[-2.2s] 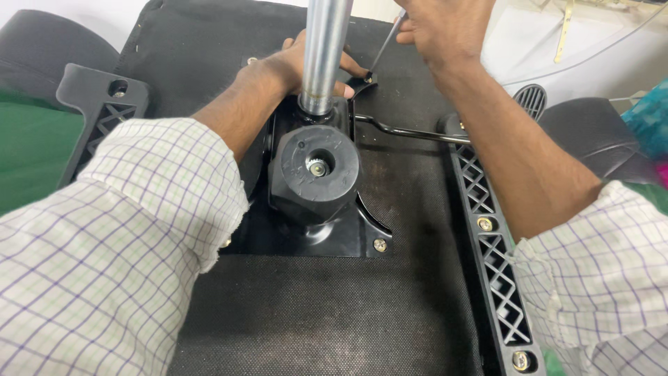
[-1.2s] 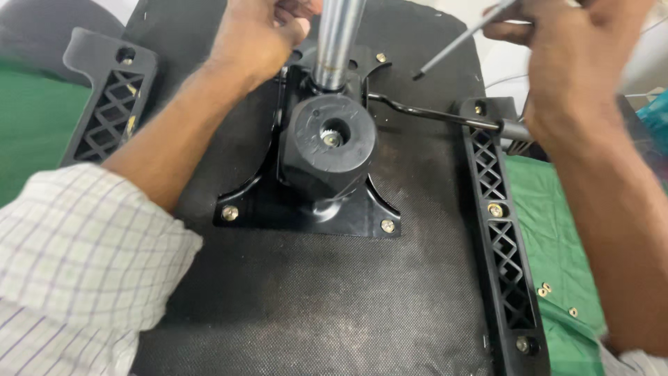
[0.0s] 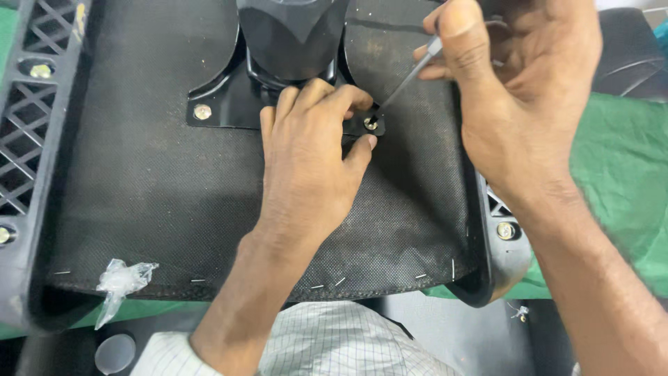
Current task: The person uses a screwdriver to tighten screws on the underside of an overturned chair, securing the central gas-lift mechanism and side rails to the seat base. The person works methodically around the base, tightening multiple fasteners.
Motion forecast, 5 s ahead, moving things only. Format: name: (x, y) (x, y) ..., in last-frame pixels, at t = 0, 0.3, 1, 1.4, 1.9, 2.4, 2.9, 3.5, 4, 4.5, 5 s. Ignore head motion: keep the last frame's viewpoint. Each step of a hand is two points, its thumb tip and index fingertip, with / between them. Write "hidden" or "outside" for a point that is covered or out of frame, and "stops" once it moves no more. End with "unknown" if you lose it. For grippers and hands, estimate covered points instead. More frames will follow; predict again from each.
large black-handled screwdriver: (433, 50) (427, 29) (436, 28) (447, 33) (484, 35) (293, 35) (165, 31) (174, 26) (161, 27) (138, 12) (489, 58)
left hand: (370, 139)/(367, 112) (386, 133)/(357, 132) (379, 154)/(363, 147) (378, 151)/(362, 145) (380, 153)/(367, 149) (243, 176)/(214, 150) (214, 164)/(195, 148) (217, 142)/(201, 144) (209, 143)/(196, 144) (209, 140)/(195, 139) (351, 172)/(337, 153)
right hand: (448, 25)/outside (393, 45)/(456, 18) (422, 50)/outside (426, 47)/(459, 7) (435, 36)/(527, 7) outside (126, 59)/outside (114, 63)/outside (124, 67)/outside (93, 67)/(154, 14) outside

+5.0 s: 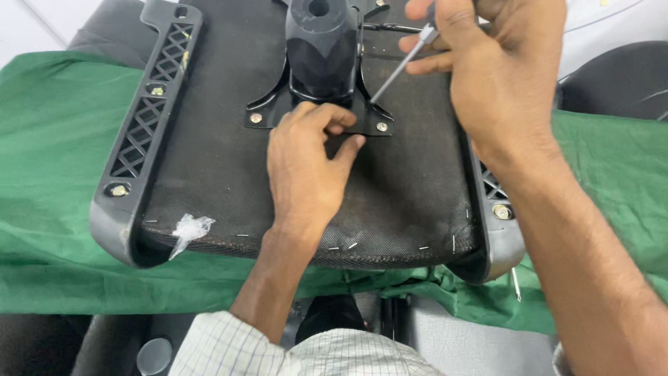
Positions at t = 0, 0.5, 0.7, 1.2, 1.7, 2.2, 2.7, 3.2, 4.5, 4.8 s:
large black-handled screwdriver: (428, 34) (419, 57) (442, 26) (424, 26) (416, 36) (417, 30) (428, 37) (419, 30) (432, 24) (440, 39)
left hand: (360, 143)/(348, 128) (379, 132)/(374, 124) (380, 132)/(374, 124) (381, 131)/(374, 122) (392, 126)/(375, 126) stops
right hand: outside (421, 12)/outside (416, 16)/(432, 5) (399, 36)/(411, 21) (373, 37)/(423, 17) (413, 38)/(412, 9) (397, 37)/(448, 5) (372, 40)/outside (416, 41)/outside (404, 37)/(465, 8)

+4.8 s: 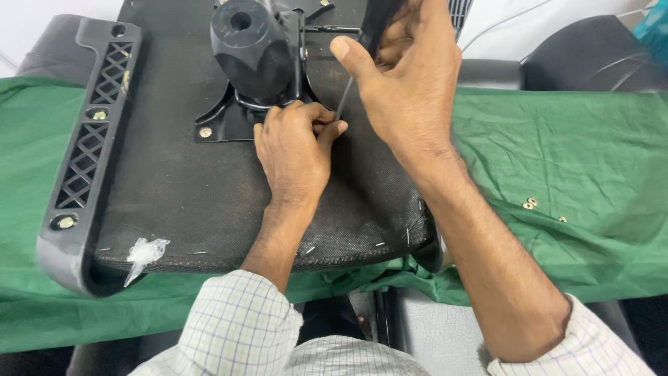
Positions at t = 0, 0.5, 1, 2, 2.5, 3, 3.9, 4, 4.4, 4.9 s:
large black-handled screwdriver: (371, 37) (372, 10) outside (181, 23) (155, 22) (156, 12) (163, 17) (159, 15) (170, 9) (190, 18)
left hand: (346, 123)/(331, 126) (346, 118)/(334, 119) (224, 150)/(191, 127) (225, 139)/(208, 138) (216, 141)/(204, 139) (211, 140)/(203, 137) (214, 138)/(197, 141) (213, 138)/(196, 141) (215, 137)/(199, 137) (216, 136)/(201, 135)
right hand: (336, 37)/(389, 4) (326, 15)/outside (155, 22)/outside (169, 67)/outside (143, 64)/outside (146, 50)/outside (143, 54)/outside (149, 54)/outside (173, 57)/outside (169, 86)/(176, 12)

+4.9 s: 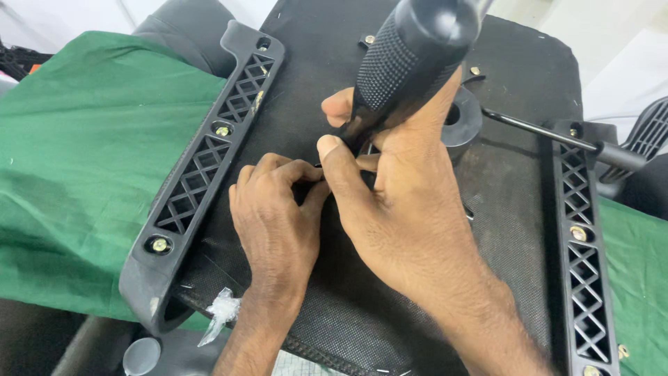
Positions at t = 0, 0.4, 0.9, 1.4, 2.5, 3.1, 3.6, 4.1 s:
large black-handled screwdriver: (388, 89) (392, 91) (369, 76) (377, 76) (373, 56) outside (594, 29) hidden
left hand: (327, 182)/(314, 176) (326, 185)/(314, 178) (323, 181)/(316, 177) (322, 184)/(315, 176) (323, 185)/(316, 178) (332, 154)/(324, 138) (371, 94)/(354, 66) (375, 27)/(367, 10)
right hand: (330, 148)/(376, 78) (311, 125)/(435, 59) (334, 137)/(404, 56) (306, 120)/(406, 63) (333, 124)/(394, 75) (334, 32)/outside (639, 3)/(608, 4) unknown

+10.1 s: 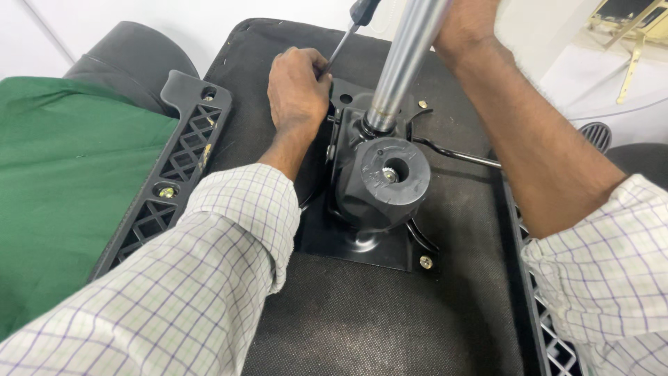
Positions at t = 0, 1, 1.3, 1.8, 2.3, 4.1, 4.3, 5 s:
large black-handled screwdriver: hidden outside (360, 13) (357, 9) (360, 7) outside outside outside
left hand: (327, 78)/(323, 70) (328, 72)/(324, 67) (327, 73)/(324, 67) (328, 70)/(328, 64) (330, 72)/(326, 63) (331, 145)/(340, 128) (370, 246)/(352, 211) outside

